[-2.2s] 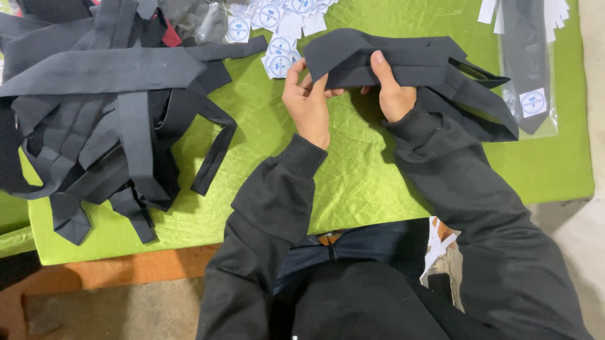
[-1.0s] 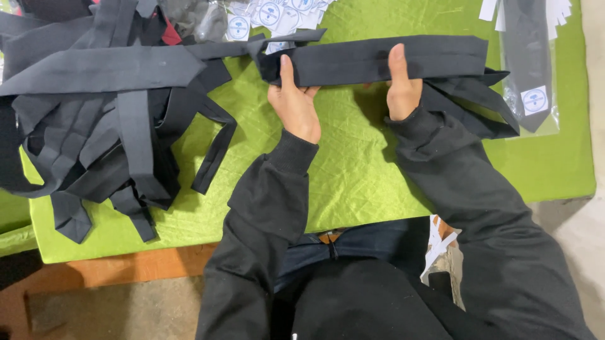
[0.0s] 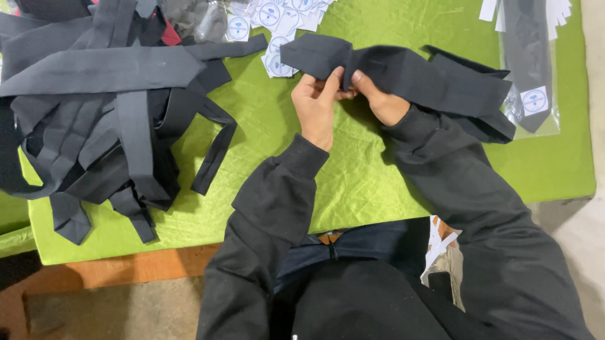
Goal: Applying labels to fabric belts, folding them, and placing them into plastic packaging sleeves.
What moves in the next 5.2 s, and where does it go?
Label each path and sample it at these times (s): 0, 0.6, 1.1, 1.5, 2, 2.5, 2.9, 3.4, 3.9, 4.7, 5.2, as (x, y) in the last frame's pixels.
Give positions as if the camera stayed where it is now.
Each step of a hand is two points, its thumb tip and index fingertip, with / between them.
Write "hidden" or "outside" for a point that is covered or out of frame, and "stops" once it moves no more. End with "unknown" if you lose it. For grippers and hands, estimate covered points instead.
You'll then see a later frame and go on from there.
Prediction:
dark grey necktie: (416, 79) (409, 67) (424, 49) (391, 49) (366, 41) (365, 41) (365, 43) (360, 42) (327, 102) (320, 112) (345, 104)
left hand: (335, 68)/(335, 76) (366, 82)/(363, 77) (368, 85)/(372, 83) (362, 80)/(341, 100) (327, 59)/(319, 33) (331, 64)/(340, 43) (320, 61)/(334, 38) (320, 60)/(338, 40) (294, 58)/(296, 39) (244, 115)/(194, 74) (310, 143)/(327, 113)
right hand: (359, 68)/(346, 83) (367, 62)/(362, 55) (387, 44)/(391, 25) (368, 60)/(367, 63) (351, 82)/(362, 103) (349, 73)/(347, 68) (354, 71)/(343, 72) (341, 93)/(342, 71) (362, 123)/(353, 118) (454, 16)/(472, 3) (354, 83)/(364, 52)

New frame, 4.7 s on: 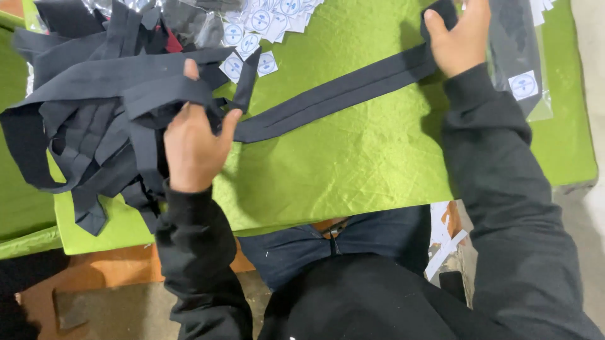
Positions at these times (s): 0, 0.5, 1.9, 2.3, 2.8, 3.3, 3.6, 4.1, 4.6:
dark grey necktie: (307, 106) (329, 97) (302, 134) (312, 128) (325, 117) (316, 125) (316, 129) (320, 125) (311, 113)
left hand: (235, 111)/(188, 76) (298, 136)/(311, 105) (167, 232)/(151, 217) (156, 225)/(152, 221) (189, 214)/(178, 200) (172, 209)/(162, 208) (179, 209)/(168, 205) (279, 178)/(260, 161) (273, 154)/(266, 137)
right hand: (432, 9)/outside (336, 77)/(343, 47) (423, 8)/(434, 25) (460, 16)/(460, 12) (463, 13)/outside (474, 13)/outside (479, 14)/(491, 29) (458, 18)/outside (447, 10)/outside

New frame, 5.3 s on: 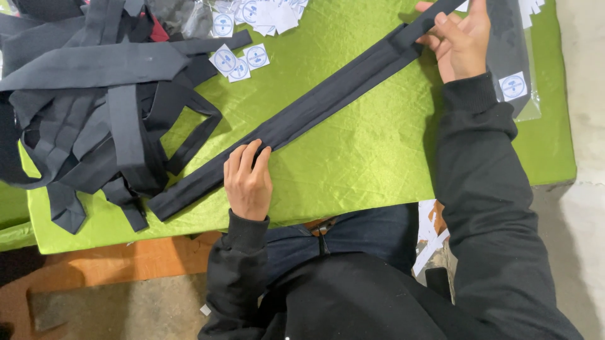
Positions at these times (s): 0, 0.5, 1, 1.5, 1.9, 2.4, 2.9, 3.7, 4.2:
dark grey necktie: (301, 113) (289, 120) (286, 127) (283, 128) (283, 125) (285, 126) stops
left hand: (256, 156)/(266, 149) (301, 143)/(301, 135) (365, 124)/(356, 87) (366, 125)/(355, 85) (361, 126)/(356, 91) (368, 127)/(357, 88) (366, 124)/(356, 86) (365, 125)/(365, 91) (366, 124)/(362, 91)
right hand: (438, 13)/outside (445, 12)/(412, 22) (392, 41)/(390, 37) (379, 53)/(382, 23) (334, 101)/(319, 83) (356, 85)/(344, 60) (407, 36)/(419, 20) (398, 41)/(405, 43) (406, 48)/(401, 37)

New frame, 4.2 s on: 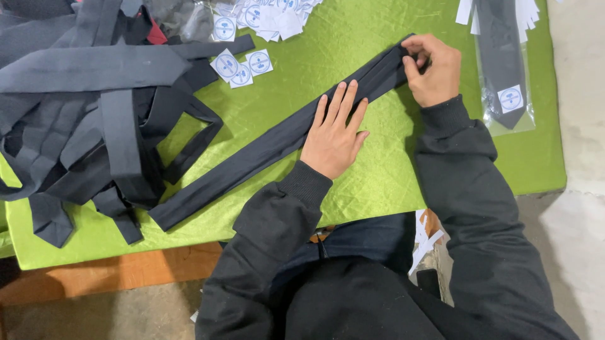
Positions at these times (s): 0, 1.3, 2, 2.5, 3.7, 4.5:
dark grey necktie: (288, 134) (291, 133) (294, 130) (292, 131) (295, 133) (335, 105)
left hand: (368, 131)/(366, 99) (347, 122)/(353, 101) (355, 123)/(354, 98) (354, 123)/(352, 98) (169, 227)/(153, 224) (279, 196)/(248, 165)
right hand: (408, 57)/(404, 46) (375, 78)/(374, 60) (376, 94)/(377, 60) (383, 78)/(392, 43) (361, 101)/(360, 64) (266, 184)/(258, 163)

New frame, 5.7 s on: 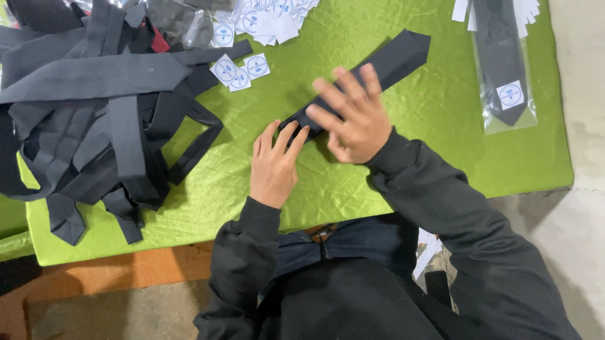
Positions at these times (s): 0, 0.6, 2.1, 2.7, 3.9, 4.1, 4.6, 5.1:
dark grey necktie: (359, 83) (368, 77) (325, 102) (343, 103) (341, 107) stops
white label with blue logo: (224, 70) (224, 70) (224, 70) (224, 70) (232, 64) (281, 34) (328, 43) (325, 40)
left hand: (283, 152)/(305, 130) (298, 151)/(310, 130) (318, 70)/(319, 58) (365, 177)/(353, 147) (223, 64)/(226, 63) (272, 38)/(273, 38) (323, 41)/(323, 39) (328, 50)/(320, 80)
right hand: (332, 124)/(313, 102) (329, 122)/(314, 109) (327, 45)/(322, 24) (335, 42)/(341, 51) outside/(389, 10) (362, 12)/(357, 16) (330, 39)/(338, 46) (336, 27)/(335, 39)

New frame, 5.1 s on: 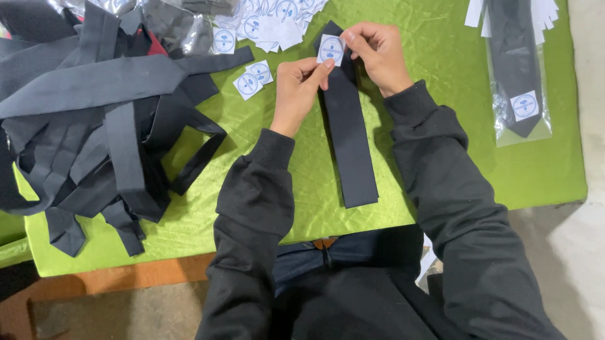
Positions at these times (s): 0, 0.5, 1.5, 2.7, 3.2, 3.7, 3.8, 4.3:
clear plastic sleeve: hidden hidden hidden hidden hidden (346, 1) (335, 10) (330, 16)
left hand: (334, 61)/(325, 91) (324, 58)/(325, 63) (318, 62)/(321, 56) (279, 48)/(287, 44) (280, 48)/(287, 45) (292, 47)/(296, 38) (293, 46)/(302, 39) (302, 46)/(282, 19)
right hand: (342, 35)/(340, 47) (336, 43)/(344, 55) (357, 37)/(357, 50) unknown

